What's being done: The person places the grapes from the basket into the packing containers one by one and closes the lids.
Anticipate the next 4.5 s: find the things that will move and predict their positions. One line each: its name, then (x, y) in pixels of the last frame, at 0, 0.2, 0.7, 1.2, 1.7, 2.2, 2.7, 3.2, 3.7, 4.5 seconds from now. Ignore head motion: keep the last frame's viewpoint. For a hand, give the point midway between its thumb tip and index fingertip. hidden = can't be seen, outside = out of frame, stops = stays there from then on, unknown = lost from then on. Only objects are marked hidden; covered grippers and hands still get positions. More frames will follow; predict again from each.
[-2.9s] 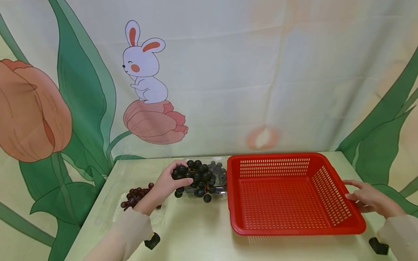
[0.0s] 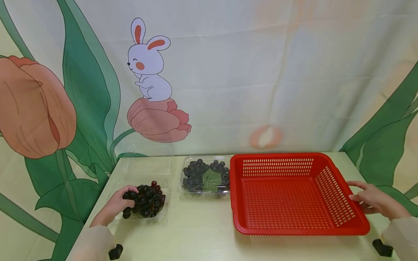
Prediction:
bunch of black grapes: (143, 202) (142, 202) (141, 204) (139, 205) (137, 206) (135, 217) stops
clear plastic clamshell container: (145, 194) (145, 194) (145, 194) (145, 194) (145, 194) (145, 194) (145, 194) (145, 194) (143, 204) (145, 211)
left hand: (140, 190) (138, 192) (133, 197) (131, 197) (127, 189) (116, 187) (111, 198) (111, 204) (114, 211) (119, 220)

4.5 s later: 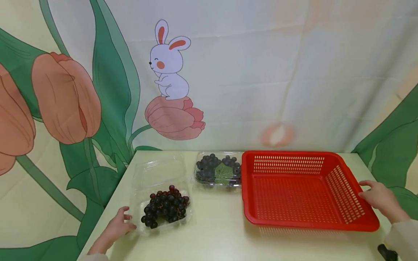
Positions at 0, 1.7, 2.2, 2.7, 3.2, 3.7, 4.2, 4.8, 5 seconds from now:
clear plastic clamshell container: (161, 199) (162, 197) (162, 197) (162, 196) (160, 194) stops
left hand: (137, 206) (135, 176) (139, 174) (137, 171) (134, 169) (132, 167) (130, 167) (129, 171) (129, 173)
right hand: (338, 182) (214, 195) (196, 201) (186, 206) (187, 210) (186, 206) (185, 203) stops

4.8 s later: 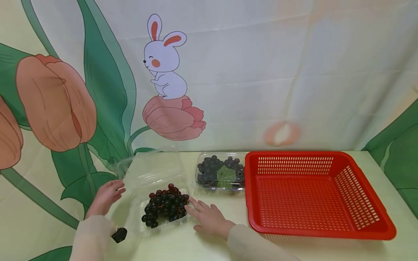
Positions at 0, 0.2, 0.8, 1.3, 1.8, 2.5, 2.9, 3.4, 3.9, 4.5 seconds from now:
clear plastic clamshell container: (159, 196) (159, 197) (159, 198) (160, 202) (160, 204) stops
left hand: (128, 175) (128, 177) (127, 180) (131, 186) (130, 192) (133, 197) (132, 202) (135, 214) (137, 219) (138, 218)
right hand: (187, 207) (187, 207) (186, 205) (187, 203) (186, 202) (189, 196) (188, 197) stops

